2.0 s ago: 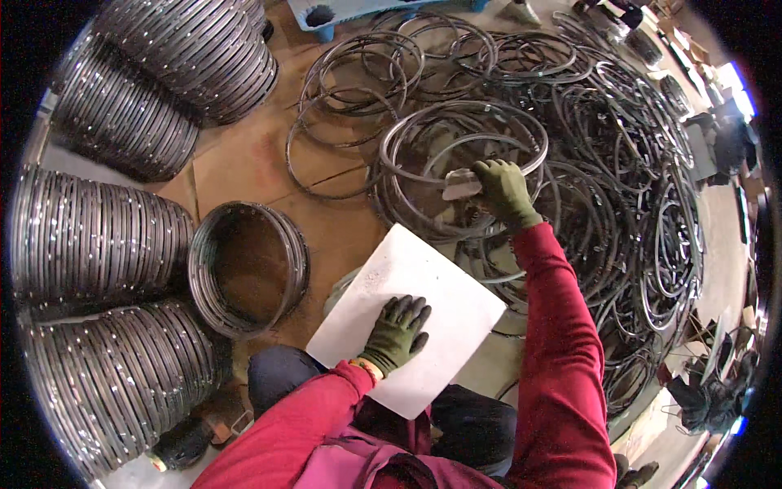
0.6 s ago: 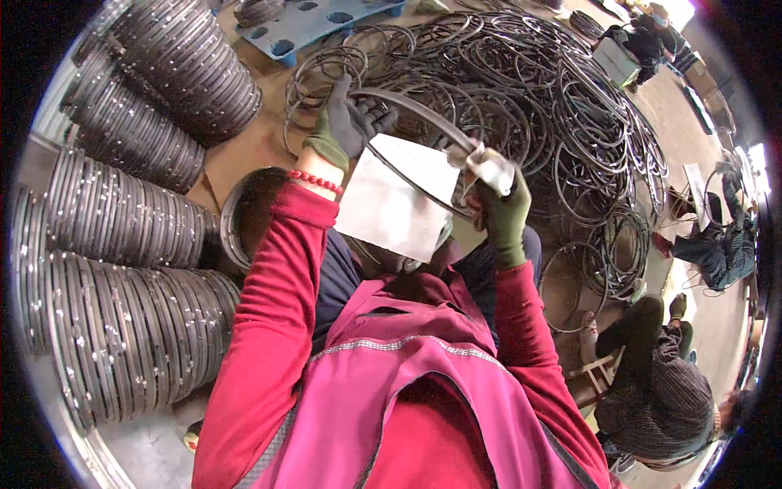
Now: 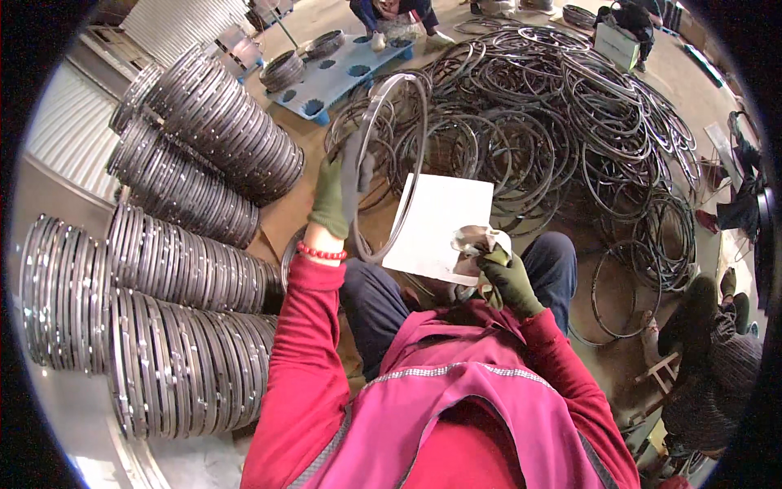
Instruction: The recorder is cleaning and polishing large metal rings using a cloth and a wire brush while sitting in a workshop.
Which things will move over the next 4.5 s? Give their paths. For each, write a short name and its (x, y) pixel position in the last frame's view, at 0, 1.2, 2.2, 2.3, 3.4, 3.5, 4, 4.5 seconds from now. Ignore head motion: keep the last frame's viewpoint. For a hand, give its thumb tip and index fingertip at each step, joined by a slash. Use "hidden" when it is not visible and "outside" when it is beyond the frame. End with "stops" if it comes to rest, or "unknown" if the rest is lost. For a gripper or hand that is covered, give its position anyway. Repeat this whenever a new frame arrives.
large metal ring: (391, 167) (449, 197) (451, 209) (450, 209) (438, 208) (434, 208) (433, 205) (449, 197)
stained white cloth: (479, 251) (580, 134) (418, 177) (433, 172) (477, 178) (472, 181) (542, 146) (437, 163)
left hand: (352, 135)/(369, 140) (367, 183)/(390, 193) (410, 187)/(406, 171) (405, 187)/(402, 170) (383, 191)/(383, 173) (381, 194)/(379, 173) (430, 174)/(433, 153) (414, 169)/(418, 142)
right hand: (482, 263)/(482, 251) (587, 152)/(584, 139) (438, 184)/(438, 163) (451, 185)/(452, 158) (473, 189)/(483, 161) (476, 196)/(484, 164) (542, 158)/(532, 150) (448, 170)/(457, 155)

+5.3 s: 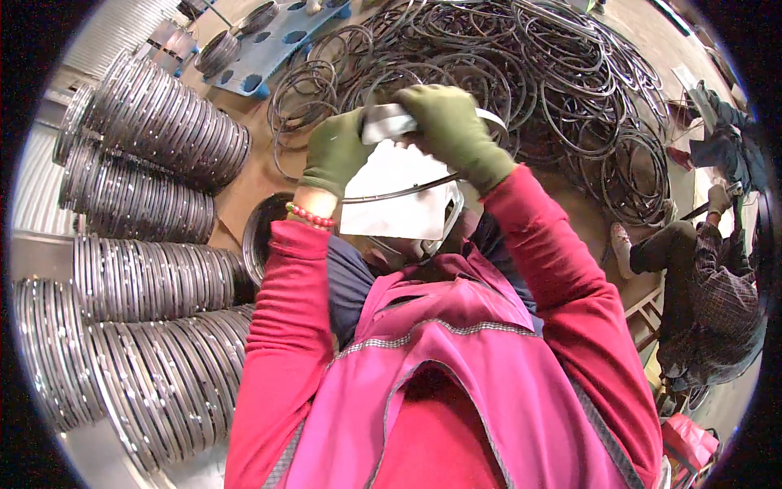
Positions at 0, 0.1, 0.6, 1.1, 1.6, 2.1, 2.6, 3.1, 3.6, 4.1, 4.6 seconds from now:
large metal ring: (401, 153) (397, 152) (391, 150) (386, 151) (385, 153) (377, 156) (383, 137) (384, 152) (368, 154) (351, 159) (352, 159)
stained white cloth: (389, 123) (441, 111) (464, 120) (439, 112) (420, 116) (399, 123) (459, 96) (473, 63) (352, 131) (416, 129) (442, 141)
left hand: (373, 128)/(368, 117) (360, 129)/(356, 116) (339, 137)/(339, 117) (330, 136)/(333, 118) (319, 145)/(323, 123) (308, 160)/(311, 135) (301, 156)/(293, 126) (357, 138)/(352, 109) (354, 135)/(349, 107) (313, 139)/(312, 123) (305, 143)/(306, 124)
right hand: (409, 127)/(412, 103) (435, 130)/(440, 90) (455, 129)/(459, 100) (434, 131)/(443, 97) (423, 130)/(433, 98) (413, 137)/(415, 104) (450, 108)/(458, 85) (468, 76)/(461, 69) (375, 134)/(371, 117) (416, 140)/(416, 115) (429, 146)/(434, 126)

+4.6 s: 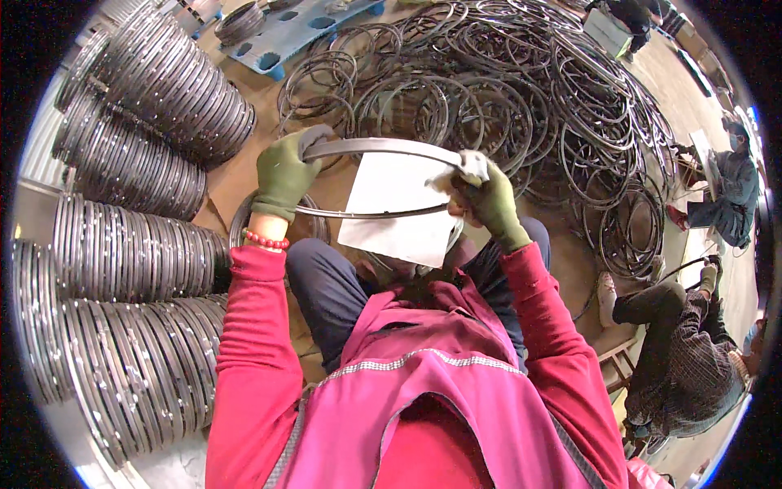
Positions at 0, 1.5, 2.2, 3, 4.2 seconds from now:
large metal ring: (370, 177) (412, 162) (404, 177) (383, 177) (390, 177)
stained white cloth: (466, 175) (472, 131) (397, 146) (465, 166) (436, 143)
left hand: (323, 150)/(328, 129) (338, 145)/(336, 79) (378, 150)/(381, 116) (329, 146)/(336, 126) (343, 151)/(347, 129)
right hand: (452, 178)/(460, 157) (470, 145)/(479, 116) (417, 155)/(427, 134) (456, 175)/(463, 150) (438, 162)/(443, 129)

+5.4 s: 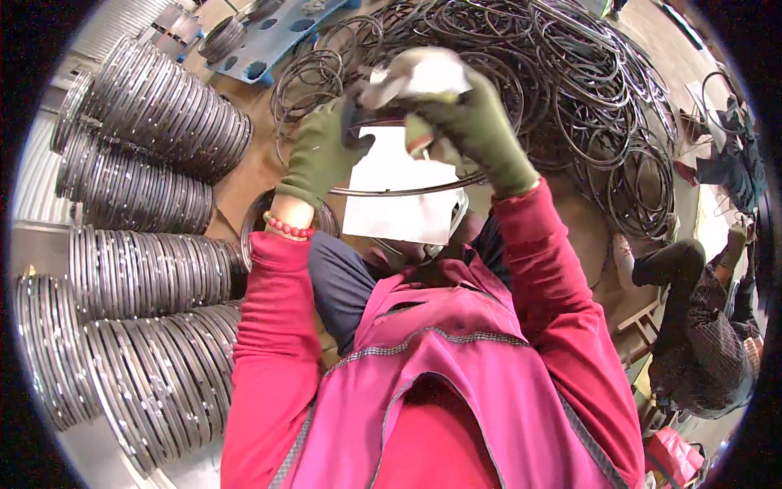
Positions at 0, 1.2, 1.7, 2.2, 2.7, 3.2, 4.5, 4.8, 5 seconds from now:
large metal ring: (389, 154) (366, 150) (356, 153) (367, 142) (357, 131) (379, 144) (435, 95) (424, 106) (402, 147)
stained white cloth: (415, 86) (464, 143) (443, 135) (517, 104) (510, 105) (464, 86) (544, 138) (520, 117) (467, 129)
left hand: (364, 136)/(352, 87) (301, 135)/(304, 113) (292, 144)/(296, 120) (267, 137)/(262, 137) (252, 174)/(255, 164) (268, 170)/(274, 164) (338, 185)/(363, 176) (301, 178)/(279, 168) (332, 141)/(292, 100)
right hand: (416, 102)/(417, 78) (448, 136)/(450, 122) (432, 139)/(439, 116) (531, 117)/(518, 106) (510, 120)/(504, 113) (466, 94)/(461, 76) (516, 155)/(524, 131) (519, 118)/(514, 104) (467, 129)/(465, 118)

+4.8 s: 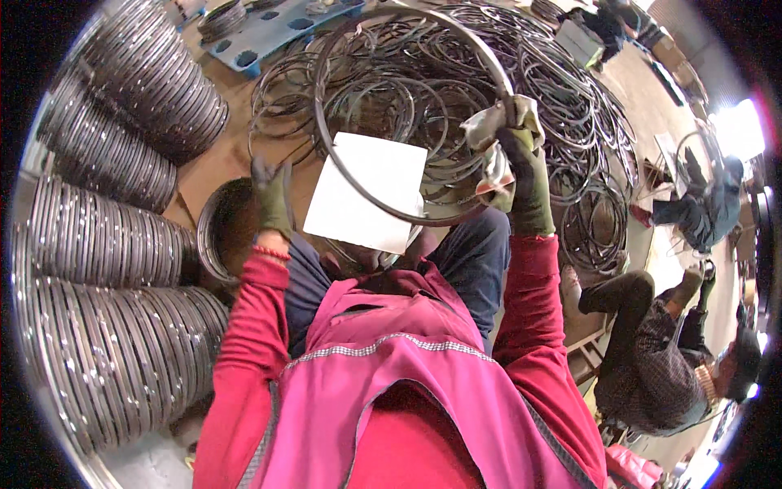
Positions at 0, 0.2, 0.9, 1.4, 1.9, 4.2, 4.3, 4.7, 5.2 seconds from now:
large metal ring: (415, 115) (395, 145) (363, 158) (374, 153) (366, 151) (449, 131) (431, 125) (285, 77) (224, 231)
stained white cloth: (501, 141) (453, 142) (363, 132) (412, 126) (458, 155) (508, 213) (487, 201) (511, 204) (538, 201)
left hand: (278, 162)/(258, 149) (324, 128)/(300, 79) (304, 134)/(307, 117) (314, 127)/(315, 106) (300, 117)/(295, 99) (351, 149)/(357, 165) (339, 142)/(345, 159) (217, 162)/(223, 158) (212, 282)/(208, 278)
right hand: (500, 141)/(498, 129) (453, 142)/(452, 132) (375, 139)/(386, 118) (413, 144)/(420, 115) (461, 154)/(463, 140) (507, 213)/(503, 205) (499, 209)/(494, 201) (500, 227)/(494, 223) (518, 209)/(523, 191)

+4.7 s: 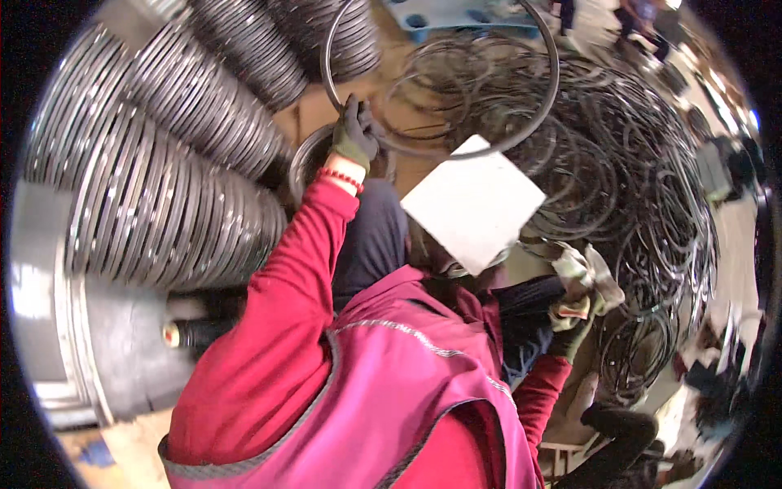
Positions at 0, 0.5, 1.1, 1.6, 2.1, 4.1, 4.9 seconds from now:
large metal ring: (440, 61) (318, 168) (343, 174) (349, 175) (328, 177) stops
stained white cloth: (584, 281) (607, 292) (617, 302) (617, 296) (569, 267) (563, 284) (573, 205)
left hand: (347, 105)/(353, 105) (284, 206)/(282, 201) (317, 210)/(324, 211) (326, 211)/(329, 220) (307, 216)/(296, 212) (549, 228)/(562, 207) (477, 221)/(480, 205)
right hand: (564, 297)/(560, 291) (586, 289)/(599, 276) (594, 333)/(611, 315) (605, 321)/(616, 304) (588, 281)/(573, 277) (569, 297)/(567, 284) (583, 211)/(579, 207)

